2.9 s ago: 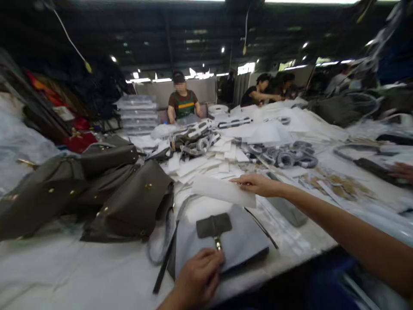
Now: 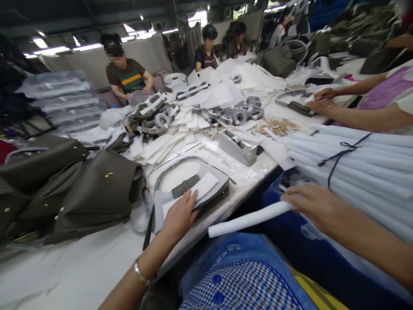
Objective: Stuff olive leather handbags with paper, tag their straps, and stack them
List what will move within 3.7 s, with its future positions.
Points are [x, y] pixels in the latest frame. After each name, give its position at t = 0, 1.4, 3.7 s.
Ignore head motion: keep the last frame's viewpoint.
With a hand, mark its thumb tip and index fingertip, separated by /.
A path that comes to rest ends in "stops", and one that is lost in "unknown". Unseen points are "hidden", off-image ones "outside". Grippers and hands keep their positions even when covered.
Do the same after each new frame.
white foam strip: [192, 195] [191, 194] [180, 199]
white foam tube: [252, 219] [215, 199] hidden
left hand: [192, 210]/[194, 193] [201, 215]/[193, 193] [195, 205]/[198, 192]
right hand: [292, 204]/[278, 203] [230, 189]/[227, 186] [210, 187]/[208, 181]

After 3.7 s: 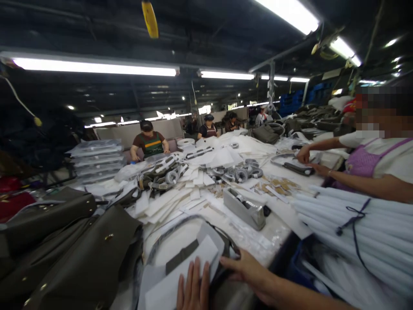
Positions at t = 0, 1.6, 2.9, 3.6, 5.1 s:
white foam strip: [184, 277] [180, 268] [190, 278] [187, 273] [188, 274]
clear tape strip: hidden outside [225, 286] [226, 281] [220, 269]
left hand: [200, 290]/[206, 266] [192, 286]/[200, 255] [208, 295]/[213, 272] [202, 293]/[208, 265] [219, 279]/[218, 262]
right hand: [220, 259]/[217, 250] [217, 241]/[214, 238] [196, 226]/[199, 224] [232, 266]/[213, 273] [213, 257]/[206, 257]

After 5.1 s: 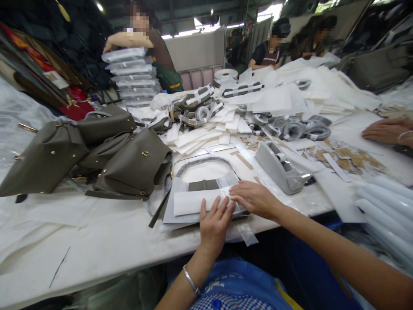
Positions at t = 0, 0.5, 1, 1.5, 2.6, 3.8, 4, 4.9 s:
clear tape strip: [237, 211] [239, 215] [238, 215] [241, 234] [235, 203] [233, 199] stops
right hand: [232, 199]/[225, 196] [225, 190]/[220, 186] [256, 238]/[244, 231] [258, 258]/[241, 254] [225, 193]/[227, 192] [332, 189]/[313, 192] [317, 193]/[307, 194] [271, 227]/[265, 226]

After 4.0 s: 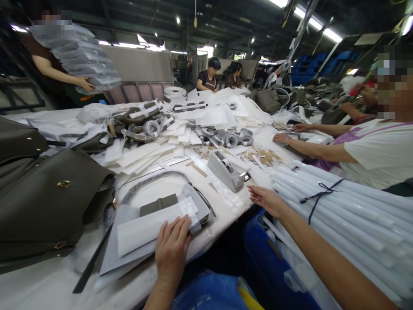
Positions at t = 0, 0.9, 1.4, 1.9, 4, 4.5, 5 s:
olive handbag with wrapped handle: [160, 225] [161, 223] [159, 223] [158, 222] [162, 216] [154, 213] [153, 210]
white foam strip: [158, 225] [160, 222] [160, 224] [159, 224] [163, 214] [156, 208] [152, 204]
clear tape strip: [190, 212] [189, 211] [189, 214] [193, 213] [190, 202] [181, 190] [176, 184]
left hand: [186, 231]/[190, 219] [186, 230]/[190, 220] [188, 228]/[190, 220] [187, 231]/[190, 224] [138, 246]/[152, 233] [151, 247]/[143, 230] [143, 245]/[132, 231]
right hand: [251, 186]/[246, 189] [221, 228]/[217, 229] [188, 212]/[192, 208] [187, 213]/[188, 206] [205, 214]/[197, 204] [172, 240]/[193, 200] [219, 188]/[216, 183]

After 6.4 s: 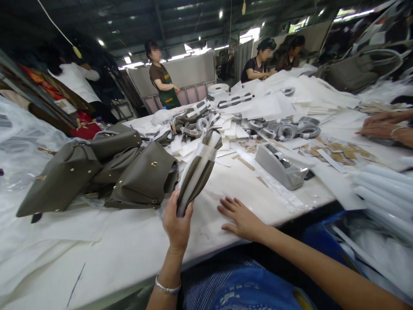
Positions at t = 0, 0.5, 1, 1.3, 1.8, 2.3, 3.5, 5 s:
olive handbag with wrapped handle: [197, 172] [226, 192] [223, 202] [221, 201] [224, 202] [225, 202] [229, 198] [226, 197]
white foam strip: [192, 168] [227, 190] [223, 202] [222, 201] [224, 202] [225, 200] [231, 194] [228, 199]
clear tape strip: [206, 152] [249, 185] hidden hidden hidden hidden [252, 186] [247, 182]
clear tape strip: hidden hidden hidden [202, 196] [202, 196] [198, 198] [214, 206] [221, 223]
left hand: [189, 201]/[178, 189] [216, 216]/[220, 206] [219, 229]/[224, 218] [219, 227]/[223, 217] [220, 226]/[225, 218] [220, 226]/[224, 215] [220, 223]/[216, 207] [219, 222]/[217, 208]
right hand: [220, 226]/[216, 205] [228, 218]/[218, 215] [194, 182]/[197, 179] [192, 181]/[197, 181] [189, 179]/[192, 179] [191, 188]/[192, 187] [247, 232]/[244, 215] [205, 197]/[204, 194]

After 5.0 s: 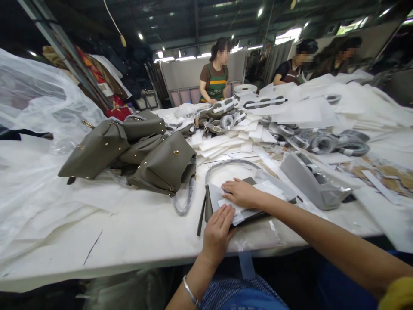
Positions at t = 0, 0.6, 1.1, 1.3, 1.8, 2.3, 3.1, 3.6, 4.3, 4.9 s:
olive handbag with wrapped handle: [247, 200] [246, 204] [248, 205] [247, 206] [245, 205] [240, 206] [239, 205] [240, 206] [245, 204] [248, 205]
clear tape strip: [274, 189] [274, 197] [278, 205] [277, 203] [275, 203] hidden hidden hidden [275, 202] [278, 204]
clear tape strip: [237, 226] [238, 233] [239, 238] [238, 239] [238, 237] [236, 228] [237, 229] [237, 230] [240, 239] [241, 240]
left hand: [235, 224]/[236, 209] [230, 228]/[232, 212] [232, 229]/[231, 210] [226, 225]/[231, 209] [223, 225]/[232, 211] [224, 225]/[232, 212] [223, 226]/[233, 212] [226, 226]/[234, 212] [231, 231]/[231, 214] [226, 224]/[234, 214]
right hand: [222, 195]/[220, 192] [235, 218]/[225, 201] [238, 230]/[234, 233] [242, 236]/[236, 239] [241, 233]/[236, 230] [211, 192]/[219, 189] [217, 194]/[220, 193] [226, 194]/[222, 192] [241, 226]/[236, 225] [264, 250]/[247, 244]

